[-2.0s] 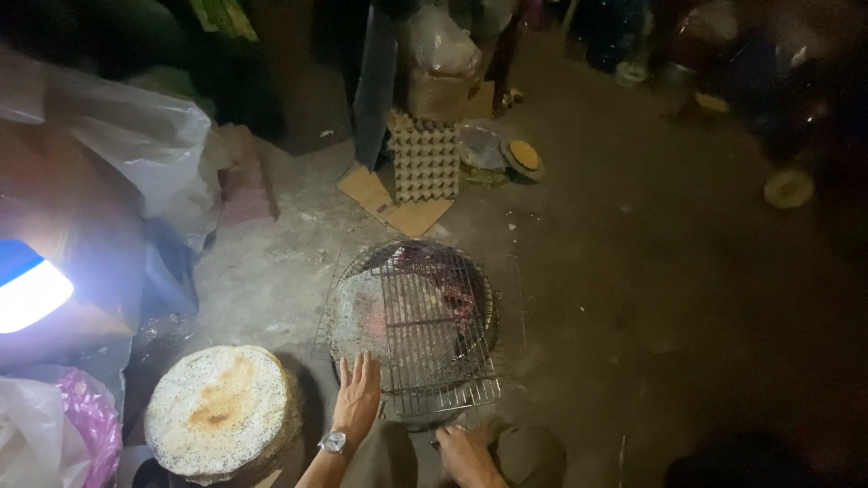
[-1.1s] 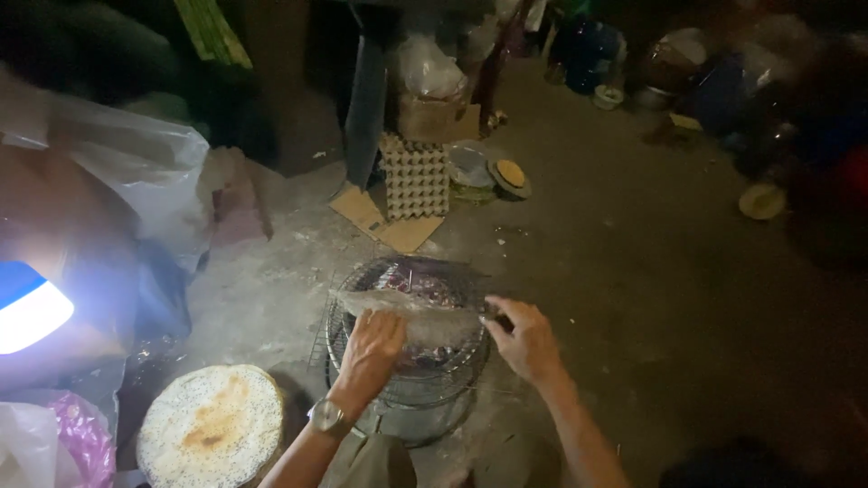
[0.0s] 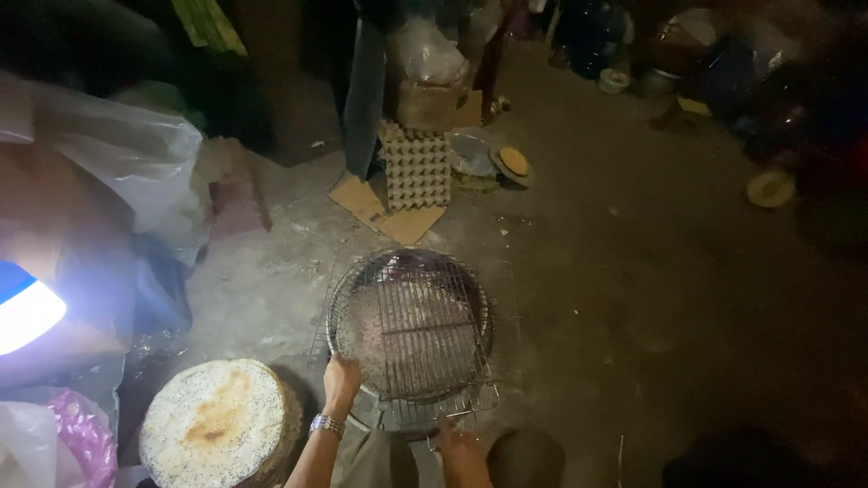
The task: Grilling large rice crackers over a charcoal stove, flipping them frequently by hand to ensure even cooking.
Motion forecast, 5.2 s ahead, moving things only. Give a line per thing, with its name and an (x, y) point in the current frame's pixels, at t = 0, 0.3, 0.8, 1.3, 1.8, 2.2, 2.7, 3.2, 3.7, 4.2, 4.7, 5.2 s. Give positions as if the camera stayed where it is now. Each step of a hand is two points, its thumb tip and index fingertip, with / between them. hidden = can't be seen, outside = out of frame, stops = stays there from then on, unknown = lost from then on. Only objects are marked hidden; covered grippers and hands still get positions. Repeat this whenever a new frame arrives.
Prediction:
large round sesame rice cracker: (407, 335) (408, 336) (409, 334) (406, 335) (401, 337) (402, 337) (402, 337) (402, 330) (436, 322) (396, 326) stops
rectangular wire grill rack with handle: (431, 339) (433, 337) (433, 334) (430, 335) (427, 337) (428, 337) (428, 338) (424, 323) (432, 256) (420, 307) (428, 333) (429, 335)
left hand: (354, 364)/(349, 364) (349, 373)/(346, 353) (358, 394)/(359, 357) (368, 394)/(362, 357) (369, 397)/(367, 357) (369, 395)/(367, 355) (374, 390)/(370, 353) (375, 367)/(367, 345) (396, 314)/(395, 312) (351, 330)/(348, 336) (340, 338)/(333, 328) (339, 379)/(336, 359)
right hand: (440, 428)/(439, 440) (446, 431)/(447, 425) (449, 440)/(450, 406) (446, 442)/(448, 409) (445, 447)/(443, 412) (447, 451)/(444, 413) (449, 453)/(443, 413) (453, 425)/(457, 385) (486, 267)/(499, 225) (462, 375)/(471, 333) (439, 447)/(442, 413) (440, 442)/(440, 407)

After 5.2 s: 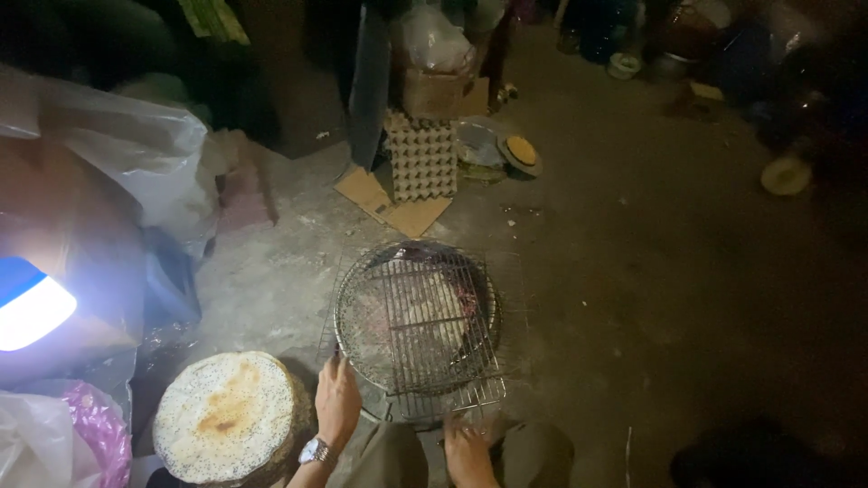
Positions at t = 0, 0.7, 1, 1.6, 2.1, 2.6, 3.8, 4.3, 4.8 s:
large round sesame rice cracker: (401, 323) (401, 324) (401, 325) (402, 326) (399, 326) (401, 327) (401, 323) (428, 279) (408, 314)
rectangular wire grill rack with handle: (438, 332) (439, 332) (437, 333) (437, 335) (436, 337) (436, 337) (438, 329) (444, 253) (434, 235)
left hand: (349, 376)/(346, 356) (376, 401)/(373, 362) (390, 404)/(376, 360) (388, 405)/(378, 356) (389, 406)/(380, 355) (389, 403)/(380, 354) (385, 385)/(390, 356) (412, 309)/(413, 293) (354, 343)/(360, 339)
right hand: (450, 440)/(450, 405) (450, 442)/(449, 407) (450, 444)/(447, 410) (449, 446)/(448, 410) (447, 450)/(446, 415) (448, 450)/(447, 416) (447, 452)/(452, 410) (496, 297)/(503, 260) (482, 255)/(489, 221)

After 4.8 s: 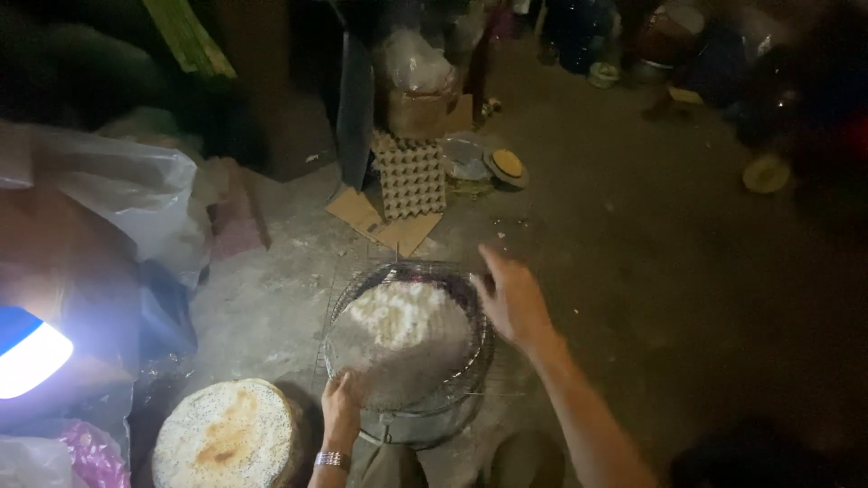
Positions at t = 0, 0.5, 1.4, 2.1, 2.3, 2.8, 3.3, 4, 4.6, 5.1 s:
large round sesame rice cracker: (401, 342) (383, 352) (373, 358) (376, 359) (381, 356) (383, 355) (380, 361) stops
rectangular wire grill rack with handle: (423, 268) (431, 340) (420, 348) (422, 349) (427, 346) (428, 346) (426, 352) stops
left hand: (347, 376)/(354, 371) (350, 396)/(359, 400) (325, 426)/(312, 414) (342, 445)/(333, 415) (345, 444)/(335, 414) (351, 446)/(338, 418) (348, 448)/(341, 412) (362, 440)/(367, 401) (360, 438)/(370, 399) (375, 430)/(369, 397)
right hand: (473, 287)/(479, 252) (448, 451)/(447, 414) (432, 454)/(427, 423) (436, 460)/(431, 426) (441, 456)/(436, 423) (444, 457)/(439, 421) (445, 463)/(442, 426) stops

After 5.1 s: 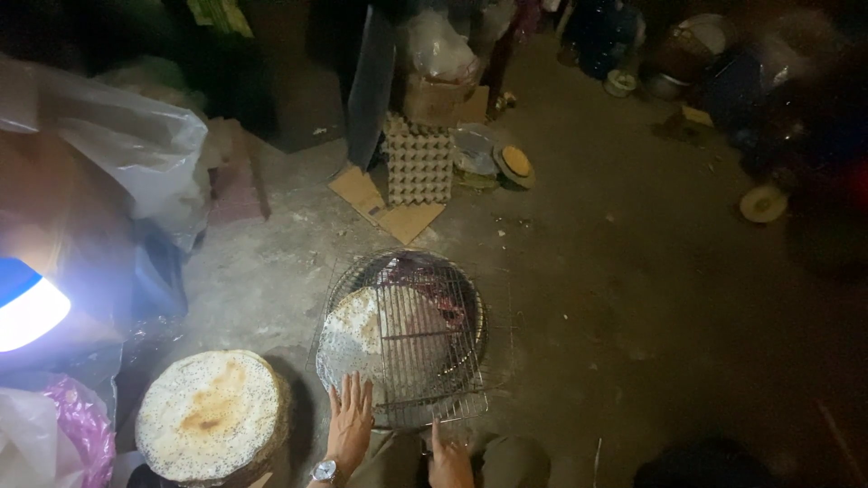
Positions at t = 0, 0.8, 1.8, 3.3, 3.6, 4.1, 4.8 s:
large round sesame rice cracker: (382, 347) (382, 348) (429, 339) (405, 344) stops
rectangular wire grill rack with handle: (427, 342) (428, 341) (457, 262) (438, 338) stops
left hand: (370, 412)/(368, 379) (366, 414)/(370, 377) (375, 321)/(377, 313) (353, 412)/(347, 394) (358, 419)/(350, 394) (357, 429)/(356, 389) (370, 410)/(372, 369)
right hand: (434, 455)/(438, 416) (436, 456)/(438, 416) (505, 285)/(525, 246) (444, 451)/(448, 413) stops

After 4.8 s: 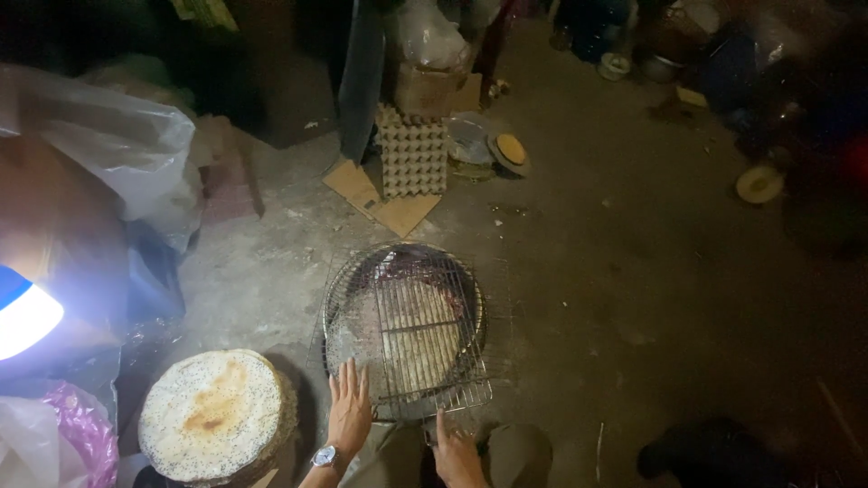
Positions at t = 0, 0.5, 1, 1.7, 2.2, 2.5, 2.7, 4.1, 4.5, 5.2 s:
large round sesame rice cracker: (393, 340) (393, 340) (393, 339) (392, 338) (397, 331) (409, 306) (427, 321) (396, 337) stops
rectangular wire grill rack with handle: (429, 332) (429, 334) (428, 334) (429, 333) (426, 321) (425, 292) (442, 246) (422, 332) stops
left hand: (364, 404)/(364, 363) (368, 408)/(368, 363) (366, 406)/(369, 363) (364, 404)/(369, 363) (367, 383)/(378, 354) (392, 332)/(398, 319) (365, 327)/(365, 320) (372, 401)/(380, 402) (359, 407)/(363, 401) (362, 417)/(353, 377)
right hand: (435, 446)/(440, 408) (434, 447)/(440, 410) (436, 450)/(442, 411) (434, 449)/(442, 409) (442, 434)/(450, 397) (486, 350)/(493, 310) (505, 258)/(517, 225) (430, 443)/(426, 408) stops

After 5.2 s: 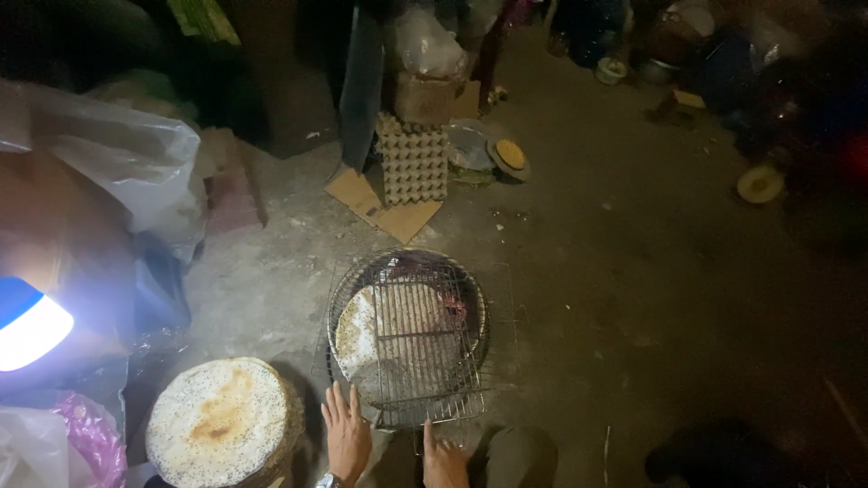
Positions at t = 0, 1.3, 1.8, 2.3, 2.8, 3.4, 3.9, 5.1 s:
large round sesame rice cracker: (397, 347) (396, 350) (395, 349) (405, 326) (425, 337) (393, 342) stops
rectangular wire grill rack with handle: (425, 340) (423, 346) (424, 346) (430, 311) (435, 254) (415, 338) (421, 337) (423, 341)
left hand: (363, 427)/(353, 386) (352, 413)/(363, 368) (358, 407)/(365, 365) (392, 359)/(399, 342) (383, 324)/(381, 323) (330, 336)/(328, 332) (333, 414)/(331, 408) (358, 429)/(355, 410)
right hand: (428, 455)/(430, 419) (426, 463)/(428, 424) (424, 462)/(428, 426) (473, 397)/(485, 356) (498, 272)/(510, 236) (424, 445)/(425, 419) (428, 453)/(427, 416) (430, 456)/(428, 419)

